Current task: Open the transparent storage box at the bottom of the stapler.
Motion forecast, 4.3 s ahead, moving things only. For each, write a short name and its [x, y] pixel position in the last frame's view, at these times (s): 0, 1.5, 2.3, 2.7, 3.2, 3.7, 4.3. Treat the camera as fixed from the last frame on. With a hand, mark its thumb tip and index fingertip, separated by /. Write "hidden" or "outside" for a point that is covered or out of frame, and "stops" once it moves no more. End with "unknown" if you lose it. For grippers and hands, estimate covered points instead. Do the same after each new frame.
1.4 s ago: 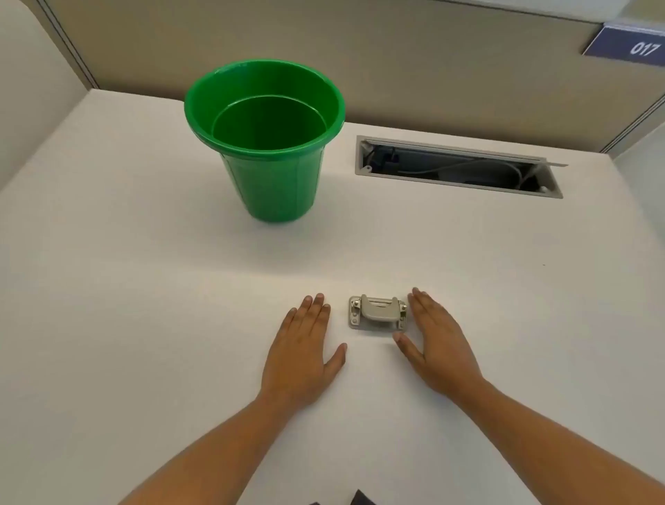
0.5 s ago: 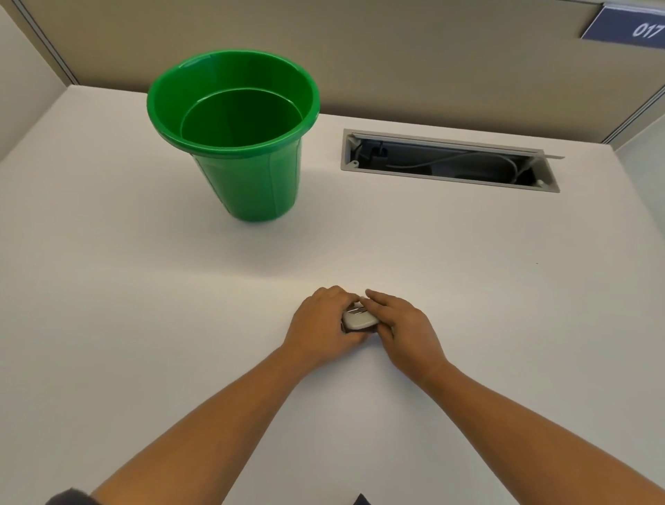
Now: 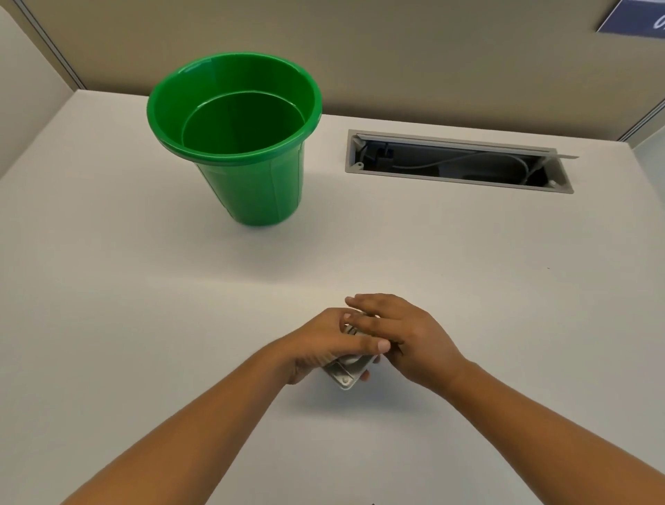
grey hole punch (stapler): [351, 363] [362, 331] [358, 313] [362, 312] [366, 315] [371, 320] [372, 318]
left hand: [390, 344]/[383, 337] [392, 308]/[383, 301] [388, 291]/[370, 283] [389, 294]/[368, 269] [393, 299]/[367, 274] [402, 301]/[371, 279] [403, 297]/[370, 277]
right hand: [369, 331]/[346, 313] [387, 310]/[368, 310] [376, 357]/[359, 356] [384, 363]/[362, 361] [387, 368]/[362, 366] [357, 381]/[350, 362] [360, 379]/[347, 361]

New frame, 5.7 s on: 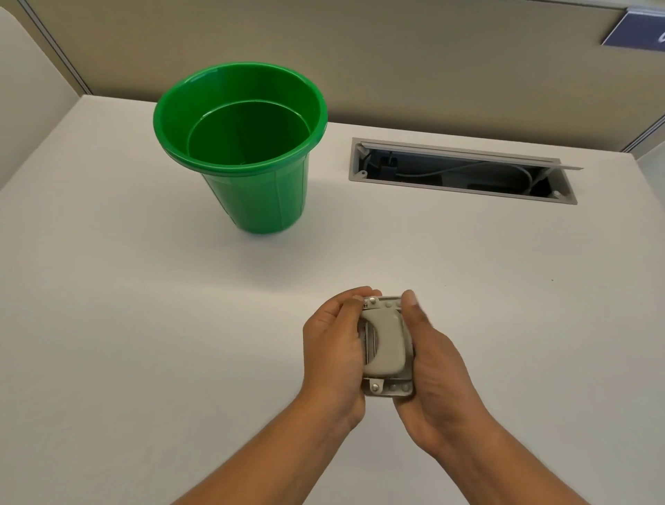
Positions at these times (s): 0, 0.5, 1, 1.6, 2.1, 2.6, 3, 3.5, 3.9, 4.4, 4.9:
grey hole punch (stapler): [387, 346] [384, 358] [391, 360] [398, 341] [395, 344] [388, 338] [395, 335] [395, 341] [407, 344] [402, 342] [379, 348]
left hand: [364, 302]/[381, 295] [357, 312]/[373, 314] [353, 315]/[371, 313] [413, 367]/[381, 277] [430, 408]/[408, 285] [419, 395]/[399, 288] [439, 399]/[411, 274] [436, 405]/[412, 284] [449, 411]/[424, 284] [442, 408]/[418, 281] [419, 410]/[391, 281]
right hand: [397, 293]/[362, 311] [378, 349]/[356, 324] [388, 351]/[363, 311] [395, 320]/[379, 292] [402, 317]/[381, 327] [407, 325]/[375, 322] [414, 292]/[368, 294] [410, 300]/[372, 294] [410, 303]/[382, 304] [410, 302]/[374, 303] [406, 314]/[361, 306]

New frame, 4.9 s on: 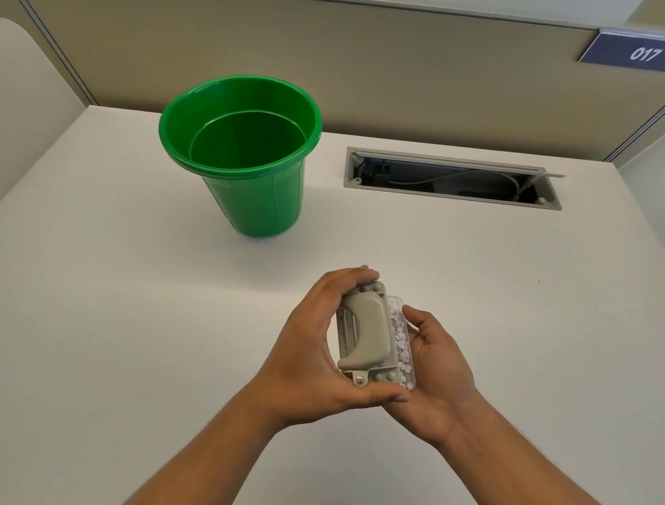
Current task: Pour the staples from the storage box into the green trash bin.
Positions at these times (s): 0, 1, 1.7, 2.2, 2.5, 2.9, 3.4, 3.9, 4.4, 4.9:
grey hole punch (stapler): [368, 334] [314, 327] [314, 329] [318, 322] [320, 319] [322, 315] [322, 315] [318, 316] [322, 325] [317, 331]
transparent plastic tray: [401, 343] [389, 286] [344, 215] [298, 107] [277, 97] [267, 111] [260, 125] [258, 129] [252, 113] [250, 110]
pile of white paper bits: [402, 346] [395, 287] [349, 216] [302, 107] [282, 97] [271, 110] hidden hidden hidden hidden
left hand: [405, 392]/[379, 273] [351, 366]/[320, 280] [349, 356]/[320, 292] unknown
right hand: [395, 307]/[352, 300] [406, 255]/[365, 253] [363, 184]/[318, 190] [307, 76]/[269, 83] [283, 63]/[251, 83] [262, 74]/[251, 101] [223, 111]/[245, 100] [231, 133]/[245, 91] [232, 123]/[241, 81] [233, 120]/[251, 83]

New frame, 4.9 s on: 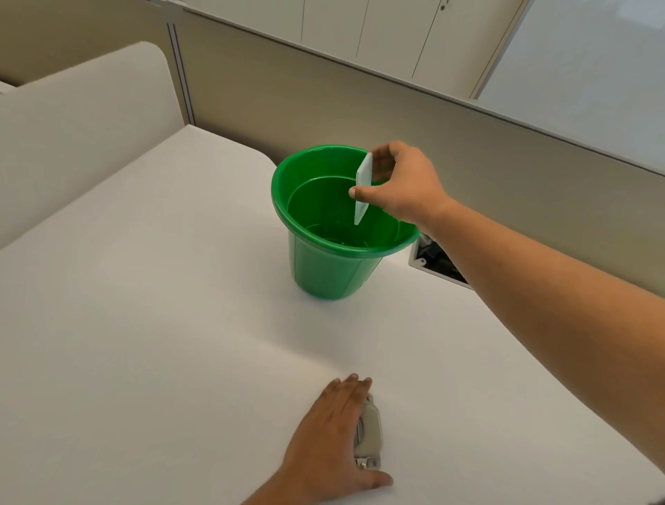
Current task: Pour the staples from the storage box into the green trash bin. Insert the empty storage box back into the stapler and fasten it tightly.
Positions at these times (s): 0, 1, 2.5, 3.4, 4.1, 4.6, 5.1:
grey hole punch (stapler): [368, 432] [364, 433] [376, 443] [433, 492] [452, 493] [426, 504] outside
transparent plastic tray: [363, 187] [396, 163] [438, 440] hidden hidden hidden hidden
left hand: [397, 473]/[368, 367] [386, 476]/[367, 373] [396, 501]/[379, 401] outside/[448, 437] [418, 501]/outside outside/[415, 444] outside/[428, 486]
right hand: [347, 194]/[370, 163] [404, 140]/[404, 154] [461, 418]/[424, 406] [454, 455]/[416, 442] [443, 463]/[442, 468] outside/[430, 477] outside/[438, 484]

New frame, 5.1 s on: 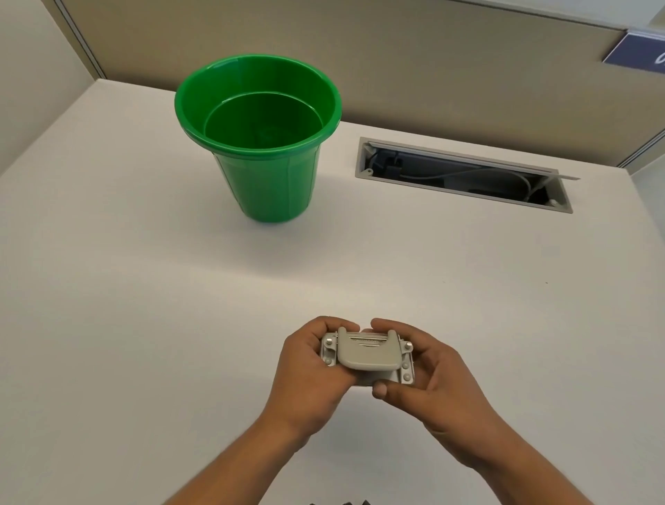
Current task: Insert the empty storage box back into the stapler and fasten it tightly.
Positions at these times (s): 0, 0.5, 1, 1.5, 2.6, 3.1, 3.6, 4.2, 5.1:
grey hole punch (stapler): [368, 355] [361, 348] [354, 345] [357, 339] [364, 337] [363, 337] [385, 343] [376, 341] [375, 358]
left hand: [371, 375]/[363, 334] [347, 359]/[347, 325] [338, 356]/[342, 321] [340, 354]/[346, 322] [346, 348]/[351, 320] [348, 352]/[355, 326] [352, 342]/[366, 337] [346, 341]/[353, 350] [379, 336]/[384, 338]
right hand: [377, 394]/[373, 332] [365, 380]/[375, 319] [377, 366]/[374, 314] [396, 343]/[372, 334] [397, 354]/[388, 331] [402, 346]/[387, 338] [416, 348]/[403, 343] [403, 347]/[396, 338] [395, 329]/[379, 340]

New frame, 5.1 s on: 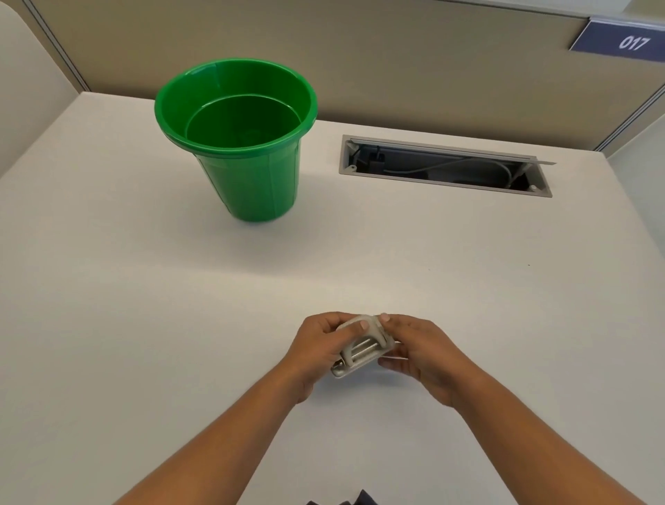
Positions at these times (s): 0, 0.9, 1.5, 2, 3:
grey hole punch (stapler): [363, 345] [369, 331] [366, 319] stops
left hand: [365, 323]/[370, 324] [342, 308]/[350, 322] [339, 309]/[339, 323] [334, 312]/[334, 330] [333, 304]/[332, 316]
right hand: [380, 315]/[366, 327] [388, 311]/[381, 316] [391, 312]/[390, 327] [389, 303]/[388, 307] [389, 326]/[392, 319]

